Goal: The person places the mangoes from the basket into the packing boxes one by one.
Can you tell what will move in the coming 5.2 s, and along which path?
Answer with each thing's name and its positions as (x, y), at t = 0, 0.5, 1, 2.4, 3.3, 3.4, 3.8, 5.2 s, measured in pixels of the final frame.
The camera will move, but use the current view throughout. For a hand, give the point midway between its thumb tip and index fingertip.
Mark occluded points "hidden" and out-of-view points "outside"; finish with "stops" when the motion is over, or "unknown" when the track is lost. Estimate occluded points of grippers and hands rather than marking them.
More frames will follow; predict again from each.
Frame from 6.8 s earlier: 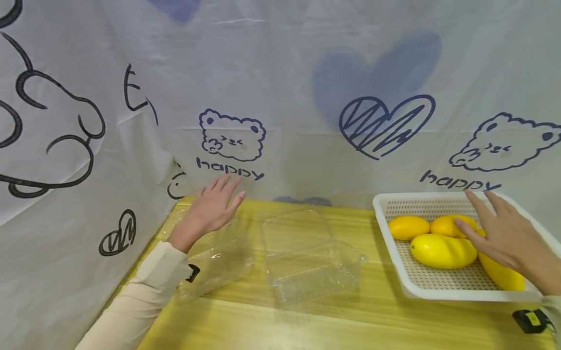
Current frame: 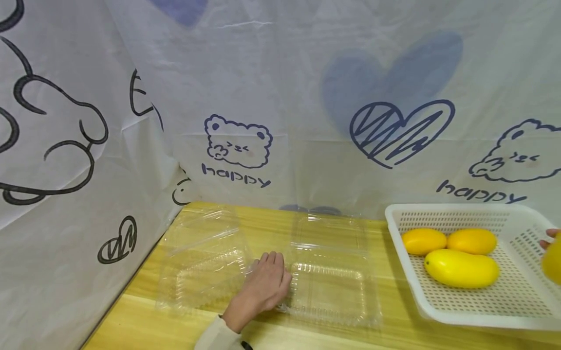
large yellow mango: hidden hidden (530, 232) (465, 237) (416, 247) (407, 249) (399, 252) (349, 275)

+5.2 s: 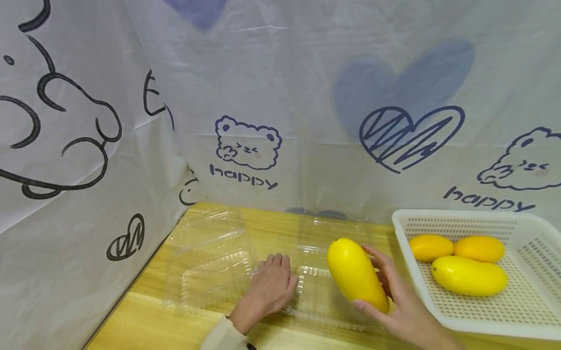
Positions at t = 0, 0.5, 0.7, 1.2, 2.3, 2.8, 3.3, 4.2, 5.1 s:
large yellow mango: (358, 278) (345, 285) (342, 288) (338, 293) (332, 299) stops
right hand: (352, 267) (339, 275) (335, 278) (332, 284) (324, 287) (325, 286) (334, 282) (387, 232) (408, 232)

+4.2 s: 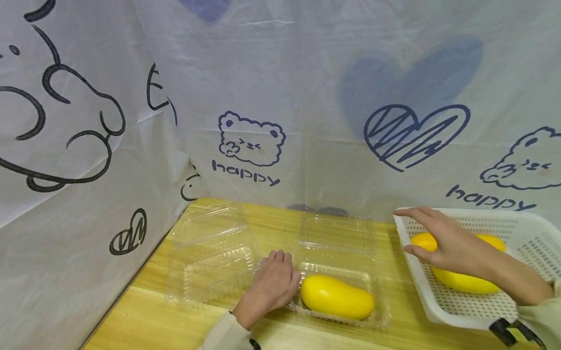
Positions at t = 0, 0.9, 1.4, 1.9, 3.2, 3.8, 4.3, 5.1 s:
small orange mango: (426, 243) (426, 243) (427, 244) hidden (446, 234) (463, 224) (465, 225) (497, 230)
right hand: (390, 229) (410, 230) (410, 240) unknown

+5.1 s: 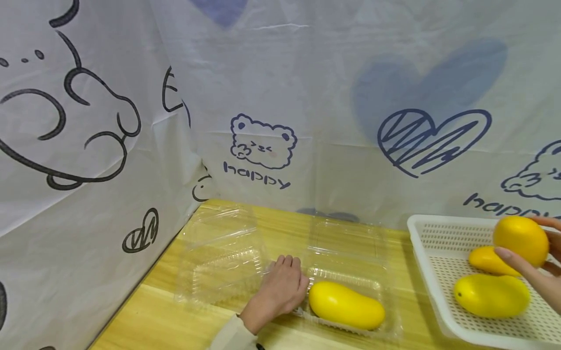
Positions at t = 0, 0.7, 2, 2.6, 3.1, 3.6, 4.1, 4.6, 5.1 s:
small orange mango: (521, 242) (518, 242) (464, 247) (441, 250) (424, 251) (413, 254) (402, 257) (395, 259) (381, 265)
right hand: (501, 226) (501, 229) (447, 233) (426, 237) (408, 239) (398, 239) (392, 242) (384, 246) (370, 254)

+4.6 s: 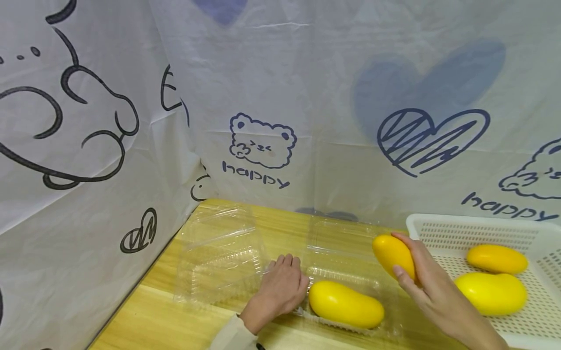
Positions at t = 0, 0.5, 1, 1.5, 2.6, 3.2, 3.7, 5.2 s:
small orange mango: (394, 258) (381, 264) (370, 267) (361, 270) (352, 274) (349, 277) stops
right hand: (384, 245) (370, 253) (360, 258) (352, 261) (343, 267) (341, 268) (349, 256) (373, 249)

